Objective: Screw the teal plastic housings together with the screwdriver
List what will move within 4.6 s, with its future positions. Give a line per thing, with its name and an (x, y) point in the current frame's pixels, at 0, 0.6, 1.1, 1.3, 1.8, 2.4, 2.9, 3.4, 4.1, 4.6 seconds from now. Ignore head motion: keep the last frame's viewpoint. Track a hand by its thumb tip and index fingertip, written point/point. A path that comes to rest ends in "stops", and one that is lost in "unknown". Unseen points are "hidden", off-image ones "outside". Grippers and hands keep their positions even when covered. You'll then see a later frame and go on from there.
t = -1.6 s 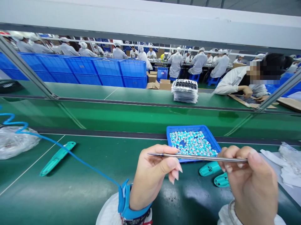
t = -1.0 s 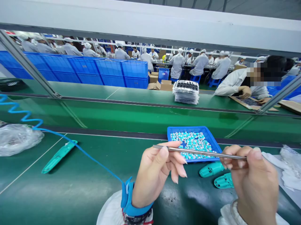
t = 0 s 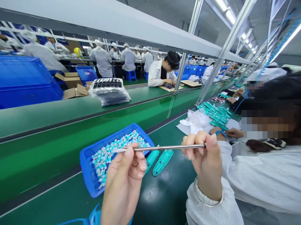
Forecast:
metal flat-tip screwdriver: (160, 148) (163, 120) (157, 116) (158, 116) (158, 116) (153, 119) (153, 120) (154, 119) (145, 120) (106, 138)
left hand: (137, 149)/(137, 147) (144, 115)/(149, 118) (141, 109)/(146, 113) (143, 111)/(147, 113) (156, 114)/(152, 112) (160, 117)/(156, 111) (160, 117)/(157, 112) (160, 117)/(157, 112) (158, 118)/(157, 112) (119, 135)/(117, 133)
right hand: (211, 136)/(200, 156) (201, 110)/(192, 128) (188, 109)/(183, 122) (189, 110)/(184, 122) (182, 108)/(178, 120) (178, 108)/(174, 119) (178, 110)/(175, 120) (179, 110)/(175, 119) (179, 107)/(172, 110) (150, 110)/(138, 118)

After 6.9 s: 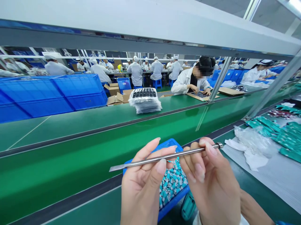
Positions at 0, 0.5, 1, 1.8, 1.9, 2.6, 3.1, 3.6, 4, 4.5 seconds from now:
metal flat-tip screwdriver: (166, 157) (163, 161) (163, 157) (156, 154) (156, 154) (157, 153) (218, 149) (208, 154) (207, 150) (201, 157)
left hand: (165, 158)/(156, 139) (167, 160)/(159, 144) (164, 158)/(159, 143) (157, 154)/(150, 138) (157, 154)/(150, 138) (157, 154)/(150, 139) (140, 160)/(131, 155) (136, 168)/(119, 182) (129, 166)/(117, 185) (123, 173)/(113, 193)
right hand: (207, 144)/(205, 154) (210, 143)/(212, 157) (205, 141)/(207, 153) (197, 141)/(196, 146) (195, 141)/(196, 147) (193, 142)/(197, 146) (247, 148)/(253, 159) (234, 147)/(241, 151) (226, 149)/(233, 155) (218, 154)/(219, 171)

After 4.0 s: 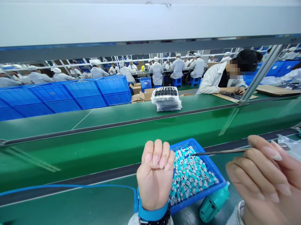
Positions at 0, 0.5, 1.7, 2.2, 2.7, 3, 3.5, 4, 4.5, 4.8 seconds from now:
metal flat-tip screwdriver: (239, 151) (231, 156) hidden hidden hidden hidden hidden hidden outside outside
right hand: (265, 153)/(277, 160) (254, 156)/(255, 173) unknown

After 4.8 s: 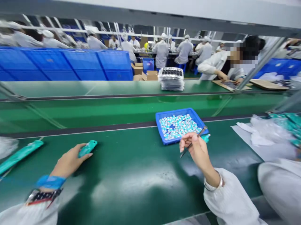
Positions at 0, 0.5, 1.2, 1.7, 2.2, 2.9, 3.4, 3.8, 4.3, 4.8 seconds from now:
metal flat-tip screwdriver: (193, 142) (200, 146) (198, 152) (193, 153) (189, 153) (182, 154) (186, 152) (185, 152) (184, 154) (184, 151)
teal plastic housing: (81, 155) (164, 161) (172, 166) (170, 167) (169, 168) (166, 168) stops
left hand: (91, 151)/(88, 146) (169, 158)/(166, 145) (179, 150)/(171, 145) (177, 150)/(171, 146) (177, 150)/(171, 147) (175, 153)/(171, 147) (177, 153)/(171, 150) stops
right hand: (193, 136)/(183, 139) (201, 137)/(194, 143) (209, 145)/(199, 159) (204, 146)/(194, 160) (201, 143)/(191, 158) (185, 151)/(180, 162) (195, 140)/(189, 152) (194, 141)/(187, 153) (189, 148)/(183, 158) (193, 139)/(187, 150)

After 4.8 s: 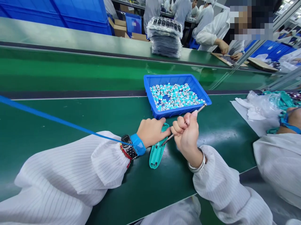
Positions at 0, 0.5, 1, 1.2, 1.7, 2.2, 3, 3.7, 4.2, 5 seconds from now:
metal flat-tip screwdriver: (183, 125) (184, 126) (190, 133) (191, 137) (189, 149) (178, 133) (182, 132) (174, 139) (194, 164) (189, 164)
teal plastic housing: (159, 147) (158, 149) (158, 148) (158, 149) (160, 149) (159, 148) (161, 148) (163, 150) (165, 147) (165, 147)
left hand: (172, 128)/(162, 126) (167, 127)/(158, 127) (164, 127)/(156, 127) (164, 127)/(156, 127) (163, 127)/(157, 126) (163, 127)/(158, 125) (164, 129)/(159, 127) (165, 128)/(160, 129) stops
right hand: (197, 110)/(188, 124) (192, 112)/(185, 122) (193, 128)/(183, 134) (193, 134)/(181, 138) (184, 147)/(172, 148) (180, 127)/(171, 135) (194, 118)/(183, 141) (165, 136)/(169, 150) (205, 159)/(193, 174) (194, 162)/(187, 175)

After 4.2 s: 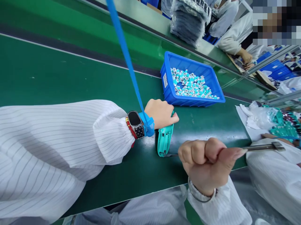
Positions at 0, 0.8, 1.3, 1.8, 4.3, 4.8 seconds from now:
metal flat-tip screwdriver: (221, 151) (219, 150) (214, 149) (216, 133) (178, 82) (179, 82)
teal plastic housing: (166, 134) (167, 135) (167, 135) (163, 132) (154, 124) (154, 124)
right hand: (245, 146)/(213, 161) (237, 146)/(208, 160) (226, 145)/(201, 160) (228, 121)/(207, 144) (177, 83)/(177, 81) (178, 83)/(178, 81)

